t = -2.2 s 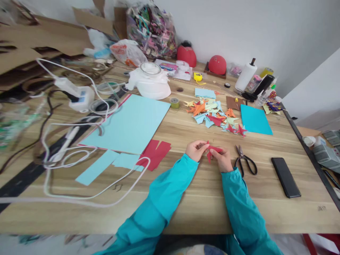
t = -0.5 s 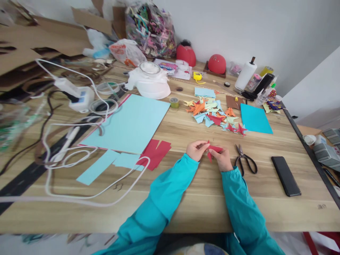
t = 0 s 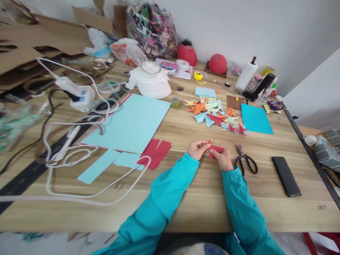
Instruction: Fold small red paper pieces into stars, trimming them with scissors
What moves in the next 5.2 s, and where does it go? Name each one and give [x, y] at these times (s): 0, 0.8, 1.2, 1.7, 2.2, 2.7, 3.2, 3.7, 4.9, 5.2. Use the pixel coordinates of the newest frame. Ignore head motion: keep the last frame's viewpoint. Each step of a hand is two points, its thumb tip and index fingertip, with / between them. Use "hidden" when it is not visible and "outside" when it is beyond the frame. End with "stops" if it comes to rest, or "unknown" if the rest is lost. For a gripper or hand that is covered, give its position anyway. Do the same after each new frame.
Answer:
red folded paper star: [212, 149] [213, 149] [213, 151] [212, 151] [211, 152] [214, 149] [215, 150] [216, 150] [211, 140] [210, 141]

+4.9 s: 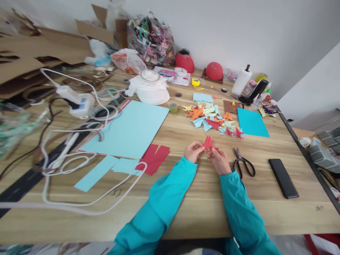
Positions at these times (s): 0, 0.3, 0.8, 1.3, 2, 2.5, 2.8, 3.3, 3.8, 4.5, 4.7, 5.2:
left hand: [207, 147]/[201, 147] [210, 150]/[204, 145] [210, 149]/[205, 146] [210, 151]/[207, 146] [210, 151]/[209, 148] [211, 151]/[209, 149] [210, 150]/[208, 148] [212, 152]/[209, 150] [209, 148]/[207, 147] [211, 149]/[211, 149] [211, 150]/[210, 148] [206, 146]/[203, 146]

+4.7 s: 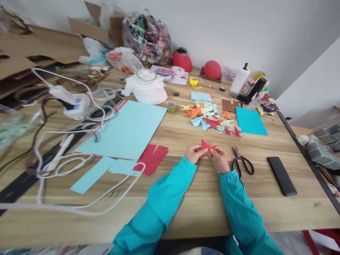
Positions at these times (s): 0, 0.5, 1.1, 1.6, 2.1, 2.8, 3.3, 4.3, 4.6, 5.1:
red folded paper star: [205, 146] [208, 144] [205, 144] [205, 146] [205, 145] [204, 145] [206, 150] [207, 155] [206, 155] [205, 157]
left hand: [210, 150]/[209, 148] [205, 145]/[201, 145] [209, 149]/[206, 145] [209, 150]/[206, 145] [209, 149]/[207, 146] [209, 149]/[205, 146] [206, 146]/[205, 145] [209, 152]/[208, 150] [210, 151]/[207, 150] [209, 152]/[205, 147]
right hand: [211, 150]/[212, 150] [213, 148]/[214, 147] [210, 150]/[210, 148] [209, 151]/[209, 150] [209, 150]/[209, 151] [209, 150]/[208, 156] [209, 151]/[209, 157] stops

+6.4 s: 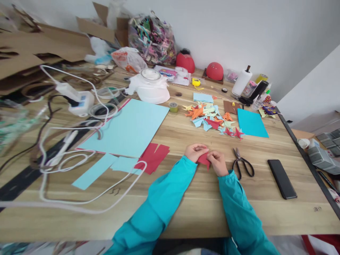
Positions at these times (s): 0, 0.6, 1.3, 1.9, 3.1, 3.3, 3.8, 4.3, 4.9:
red folded paper star: [204, 158] [204, 158] [209, 151] [206, 151] [210, 146] [210, 145] [211, 145] [210, 145] [208, 147]
left hand: [209, 150]/[207, 148] [206, 145]/[205, 145] [210, 150]/[208, 145] [202, 148]/[202, 148] [209, 149]/[206, 142] [210, 150]/[208, 145] [210, 150]/[209, 146] [210, 151]/[209, 147] [209, 148]/[207, 142]
right hand: [208, 155]/[207, 161] [208, 155]/[208, 160] [214, 149]/[212, 152] [213, 149]/[210, 147] [212, 150]/[214, 143] [213, 150]/[213, 145] stops

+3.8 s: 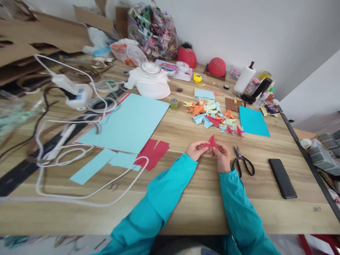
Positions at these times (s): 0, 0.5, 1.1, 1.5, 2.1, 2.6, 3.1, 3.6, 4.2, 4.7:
red folded paper star: [211, 143] [211, 143] [209, 144] [207, 142] [204, 140] [204, 142] [204, 144] stops
right hand: [213, 147]/[214, 144] [214, 148]/[213, 145] [212, 147]/[213, 145] [214, 146]/[214, 144] [207, 152]/[207, 150] [206, 153]/[206, 151] [209, 150]/[208, 151] stops

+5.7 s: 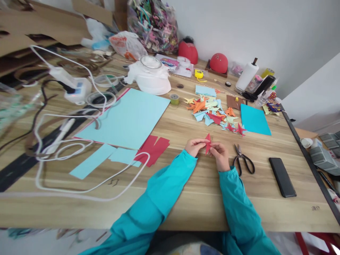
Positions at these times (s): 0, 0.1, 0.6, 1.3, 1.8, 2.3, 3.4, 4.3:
left hand: [208, 143]/[210, 141] [208, 145]/[210, 142] [210, 147]/[211, 144] [213, 151]/[212, 146] [212, 151]/[211, 144] [210, 143]/[211, 142] stops

